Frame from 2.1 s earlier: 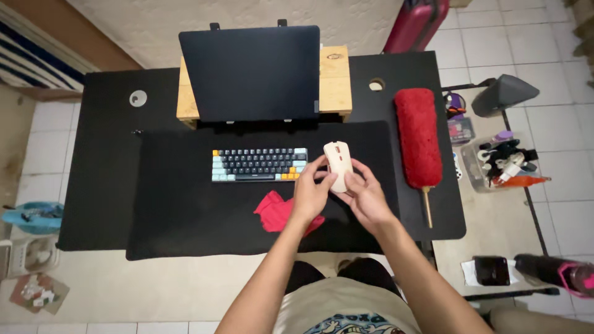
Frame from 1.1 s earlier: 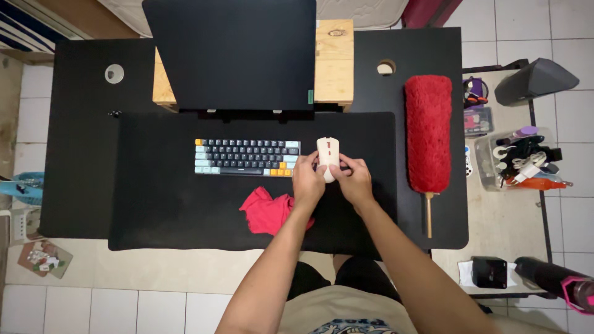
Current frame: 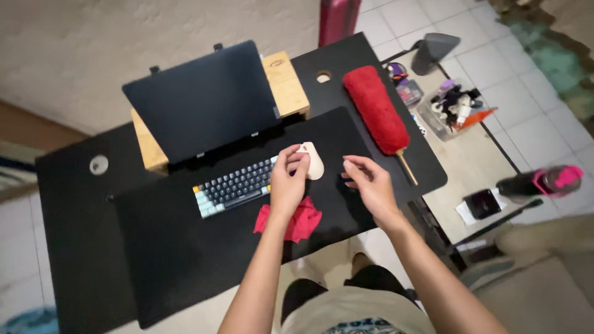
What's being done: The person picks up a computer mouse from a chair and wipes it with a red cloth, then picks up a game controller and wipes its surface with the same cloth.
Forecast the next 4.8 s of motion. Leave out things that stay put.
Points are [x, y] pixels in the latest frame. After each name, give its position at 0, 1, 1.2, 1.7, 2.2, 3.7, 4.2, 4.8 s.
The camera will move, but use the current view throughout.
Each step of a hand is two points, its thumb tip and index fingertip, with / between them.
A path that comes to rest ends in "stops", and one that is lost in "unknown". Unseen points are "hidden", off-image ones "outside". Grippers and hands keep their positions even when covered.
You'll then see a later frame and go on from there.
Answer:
small black square box: [482, 203] [482, 203] [482, 203] [482, 203] [490, 218] [496, 159] [336, 192] [157, 239]
left hand: [306, 158]/[300, 148] [554, 233]/[538, 210] [586, 246]/[570, 223] [538, 219]/[529, 201] [490, 210]/[491, 200] [498, 171]/[493, 153] [319, 237]/[311, 213] [118, 302]/[113, 272]
right hand: [348, 164]/[344, 158] [586, 257]/[567, 238] outside [549, 225]/[547, 220] [486, 221]/[506, 229] [548, 193]/[546, 173] [384, 239]/[380, 208] [186, 286]/[184, 250]

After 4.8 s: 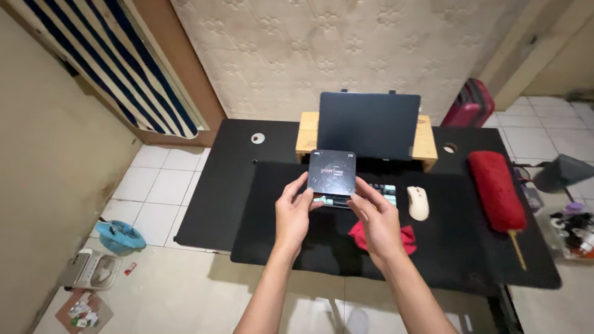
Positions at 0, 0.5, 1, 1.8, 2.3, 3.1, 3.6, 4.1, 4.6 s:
small black square box: [331, 173] [302, 145] [297, 141] [298, 147] [300, 145] [300, 147] stops
left hand: [309, 189]/[308, 175] [286, 156]/[283, 148] [283, 151]/[282, 145] [283, 152]/[283, 147] [283, 149]/[283, 144] [285, 152]/[285, 148] [281, 147]/[280, 144] [361, 151]/[365, 147] outside
right hand: [354, 197]/[355, 180] [325, 157]/[322, 151] [308, 150]/[304, 151] [303, 155]/[303, 157] [304, 154]/[305, 157] [305, 153]/[307, 159] [310, 159]/[310, 161] [391, 189]/[391, 187] outside

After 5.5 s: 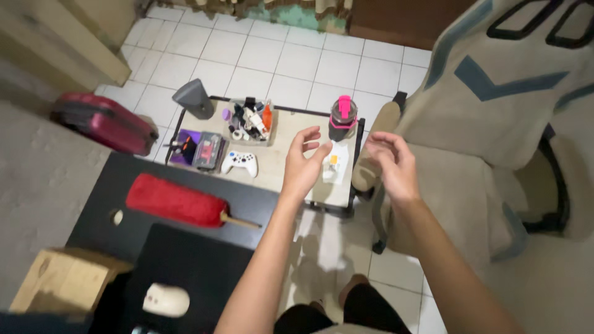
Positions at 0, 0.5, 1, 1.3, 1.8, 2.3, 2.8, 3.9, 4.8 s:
black tumbler with pink lid: [343, 119] [343, 119] [348, 118] [340, 111] [283, 122] [158, 293] outside outside outside
left hand: [328, 146]/[317, 129] [355, 116]/[333, 94] [358, 113]/[345, 91] [354, 99]/[336, 82] [307, 110]/[265, 94] outside outside outside outside
right hand: [375, 148]/[374, 137] [372, 102]/[370, 97] [361, 101]/[358, 96] [356, 91]/[352, 86] [305, 83]/[293, 83] [150, 322]/[122, 300] outside outside outside

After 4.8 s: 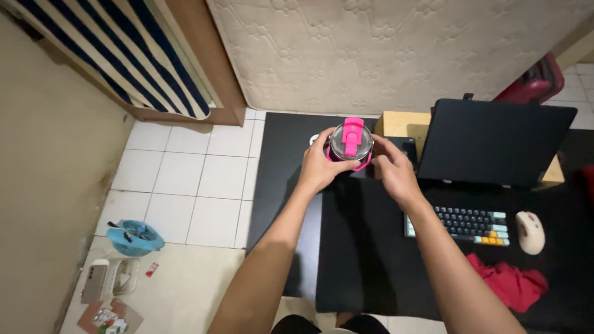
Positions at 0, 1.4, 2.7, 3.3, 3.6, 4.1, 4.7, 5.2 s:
black tumbler with pink lid: [350, 146] [378, 157] stops
left hand: [357, 165]/[338, 130] [374, 148]/[342, 119] outside outside outside outside outside outside
right hand: [379, 161]/[372, 140] [405, 150]/[405, 137] outside outside outside outside outside outside

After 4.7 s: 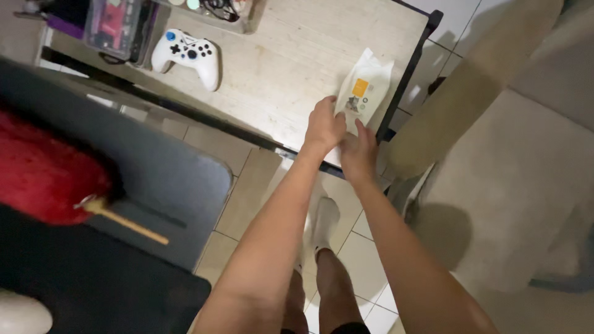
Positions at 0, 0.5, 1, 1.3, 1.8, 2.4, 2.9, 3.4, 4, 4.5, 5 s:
white wet wipes pack: [361, 93] [343, 101] [273, 145] outside outside outside outside outside outside outside outside
left hand: [340, 113]/[333, 97] [325, 117]/[324, 106] [260, 225]/[244, 196] outside unknown
right hand: [342, 142]/[357, 122] [340, 139]/[351, 128] [314, 206]/[328, 193] outside outside outside outside outside outside outside outside

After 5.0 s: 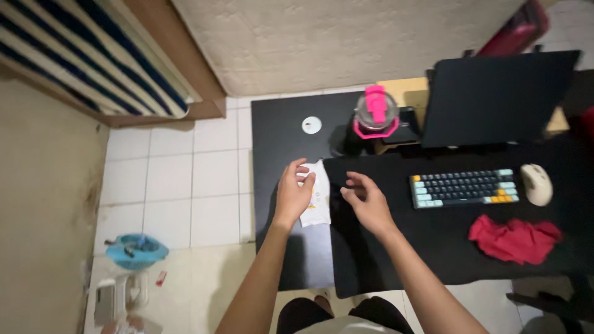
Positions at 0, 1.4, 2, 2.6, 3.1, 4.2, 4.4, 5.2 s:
left hand: [312, 175]/[305, 161] outside outside outside outside outside outside outside
right hand: [344, 191]/[349, 174] outside outside outside outside outside outside outside

